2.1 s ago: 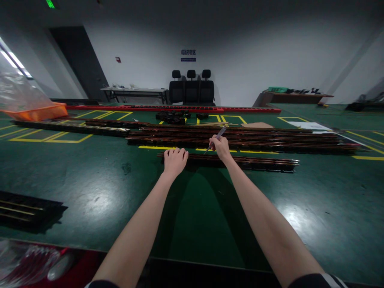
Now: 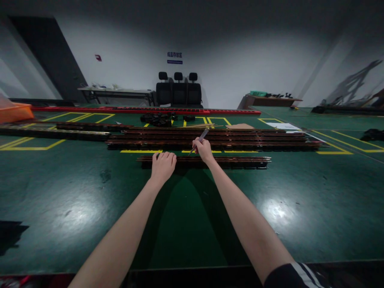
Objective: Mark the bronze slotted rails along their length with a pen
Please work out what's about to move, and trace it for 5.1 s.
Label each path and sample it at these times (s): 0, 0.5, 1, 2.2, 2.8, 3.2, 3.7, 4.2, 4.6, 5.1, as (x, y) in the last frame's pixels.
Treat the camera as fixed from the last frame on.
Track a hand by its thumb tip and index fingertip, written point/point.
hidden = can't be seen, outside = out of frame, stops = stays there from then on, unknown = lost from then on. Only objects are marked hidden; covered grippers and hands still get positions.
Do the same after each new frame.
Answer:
bunch of short bronze slotted rails: (205, 162) (205, 162) (202, 162) (202, 162) (202, 162) (201, 162) (195, 162) (192, 162) stops

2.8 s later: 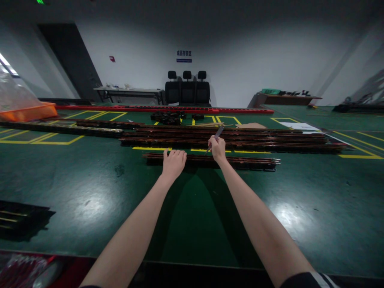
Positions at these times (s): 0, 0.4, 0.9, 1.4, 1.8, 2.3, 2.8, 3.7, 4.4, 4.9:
bunch of short bronze slotted rails: (212, 161) (211, 161) (205, 161) (202, 161) (202, 161) (202, 161) (197, 161) stops
gray marking pen: (217, 136) (216, 136) (210, 138) (210, 139) (208, 138) (208, 137) (208, 137) (213, 138) stops
left hand: (186, 153)/(186, 155) (191, 155)/(191, 157) (185, 153)/(184, 156) (182, 152)/(181, 155) (184, 153)/(185, 156) (186, 153)/(186, 156) (181, 152)/(181, 157) (180, 152)/(180, 157) (179, 152)/(179, 157) (177, 152)/(177, 156)
right hand: (210, 138)/(210, 145) (209, 138)/(209, 144) (203, 141)/(204, 146) (201, 141)/(202, 146) (199, 140)/(201, 145) (197, 139)/(200, 145) (198, 139)/(201, 145) (205, 138)/(207, 145) stops

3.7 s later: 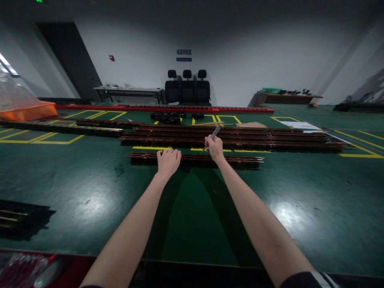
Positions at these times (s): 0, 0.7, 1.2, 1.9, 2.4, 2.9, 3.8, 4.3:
bunch of short bronze slotted rails: (195, 160) (195, 160) (194, 160) (192, 160) (187, 161) stops
left hand: (180, 151)/(180, 156) (179, 151)/(179, 156) (177, 151)/(177, 156) (187, 153)/(186, 156) (182, 152)/(181, 157) stops

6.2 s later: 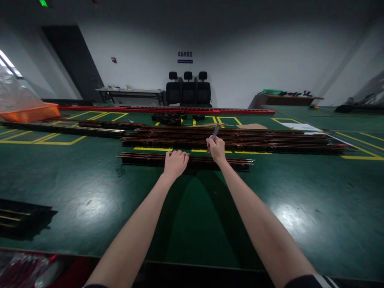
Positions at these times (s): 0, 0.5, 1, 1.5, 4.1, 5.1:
bunch of short bronze slotted rails: (186, 161) (186, 161) (181, 161) (180, 161) (179, 160) (171, 161)

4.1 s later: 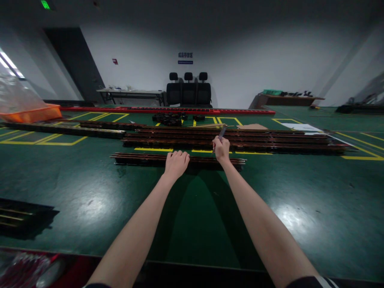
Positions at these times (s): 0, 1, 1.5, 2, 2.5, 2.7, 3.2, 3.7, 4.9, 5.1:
bunch of short bronze slotted rails: (180, 161) (171, 161) (170, 161) (166, 161) (166, 161) (163, 161) stops
gray marking pen: (220, 137) (213, 139) (210, 139) (210, 141) (210, 142) (209, 142) (208, 143) (213, 140) stops
right hand: (214, 140)/(214, 145) (206, 141)/(207, 146) (203, 141)/(204, 147) (202, 143)/(202, 149) (201, 143)/(202, 148) (200, 143)/(201, 149) (199, 143)/(200, 149) (205, 141)/(206, 148) (209, 140)/(210, 146) (208, 140)/(209, 146)

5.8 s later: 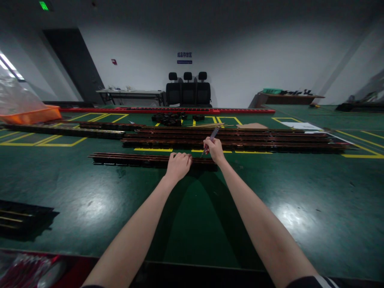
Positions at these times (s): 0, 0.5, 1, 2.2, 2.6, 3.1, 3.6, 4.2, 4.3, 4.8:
bunch of short bronze slotted rails: (157, 162) (152, 161) (152, 161) (152, 161) (152, 161) (153, 160) (152, 161) (141, 162) (137, 162) (89, 170)
gray marking pen: (211, 138) (209, 140) (211, 140) (221, 138) (214, 135) (202, 139) (193, 155) (190, 161) stops
left hand: (190, 156)/(190, 159) (187, 155)/(187, 159) (186, 155)/(185, 159) (186, 155)/(185, 160) (186, 155)/(186, 158) (193, 161)/(187, 157) (193, 160)/(187, 158) (178, 160)/(173, 157) (170, 158)/(166, 157) (126, 161)/(127, 166)
right hand: (204, 141)/(205, 147) (202, 141)/(202, 148) (202, 141)/(203, 148) (214, 140)/(213, 147) (209, 139)/(209, 146) (195, 141)/(194, 145) (194, 155)/(191, 154) (187, 157)/(187, 158) (186, 157)/(186, 158) (185, 163)/(184, 162)

